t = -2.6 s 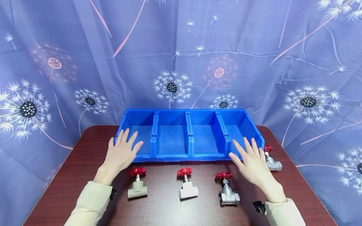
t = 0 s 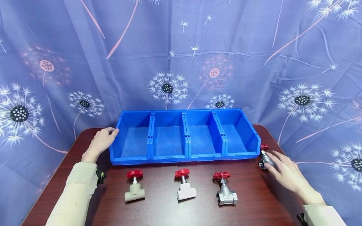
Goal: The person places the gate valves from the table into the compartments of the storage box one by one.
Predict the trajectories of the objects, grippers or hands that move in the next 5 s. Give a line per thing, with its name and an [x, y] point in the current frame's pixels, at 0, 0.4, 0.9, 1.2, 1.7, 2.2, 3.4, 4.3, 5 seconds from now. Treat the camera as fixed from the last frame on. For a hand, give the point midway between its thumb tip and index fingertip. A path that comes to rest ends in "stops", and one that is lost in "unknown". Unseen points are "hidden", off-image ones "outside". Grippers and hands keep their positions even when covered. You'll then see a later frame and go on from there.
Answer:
small silver metal gate valve with red handwheel: [266, 159] [266, 159] [266, 159] [266, 159] [265, 159] [264, 158] [264, 158] [271, 140] [253, 130]
right hand: [268, 159] [268, 161] [267, 162] [265, 163] [262, 165] [261, 164] [261, 164] [268, 147] [251, 138]

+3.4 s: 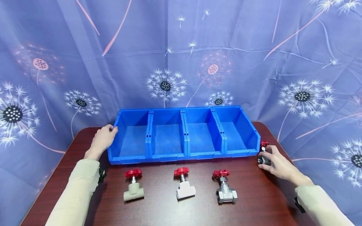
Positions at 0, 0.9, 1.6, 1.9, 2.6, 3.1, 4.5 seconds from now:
small silver metal gate valve with red handwheel: [264, 156] [271, 138] [252, 128] [246, 126] [237, 126] [230, 128] [229, 132]
right hand: [261, 161] [268, 144] [251, 135] [244, 134] [234, 131] [229, 133] [228, 135]

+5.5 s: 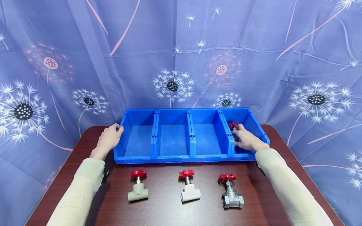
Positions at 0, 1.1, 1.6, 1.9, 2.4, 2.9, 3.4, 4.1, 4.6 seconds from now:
right hand: [234, 137] [234, 138] [236, 133] [239, 131] [241, 135] [240, 146] [238, 161] [235, 180] [233, 188]

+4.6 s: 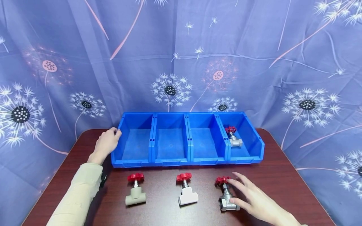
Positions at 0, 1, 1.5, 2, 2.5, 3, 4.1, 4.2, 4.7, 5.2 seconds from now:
right hand: [230, 190] [227, 200] [225, 201] [223, 202] [224, 202] [224, 203] [226, 205] [226, 206] [226, 205] [225, 202]

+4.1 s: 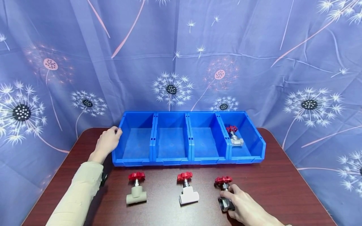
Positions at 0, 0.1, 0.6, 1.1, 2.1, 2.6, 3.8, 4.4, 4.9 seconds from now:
large silver metal gate valve with red handwheel: [226, 195] [226, 195] [226, 195] [225, 194] [226, 181] [226, 172] [220, 151] [215, 145] [209, 144]
right hand: [226, 205] [226, 205] [227, 204] [226, 202] [226, 189] [225, 178] [218, 157] [213, 151] [208, 150]

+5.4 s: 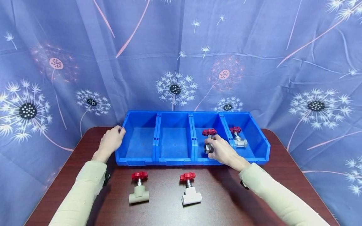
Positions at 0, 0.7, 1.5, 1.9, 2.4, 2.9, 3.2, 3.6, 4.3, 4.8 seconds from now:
large silver metal gate valve with red handwheel: [210, 143] [207, 139] [204, 139] stops
right hand: [208, 149] [205, 144] [202, 144] [202, 143] [202, 142] [201, 143] [201, 143] stops

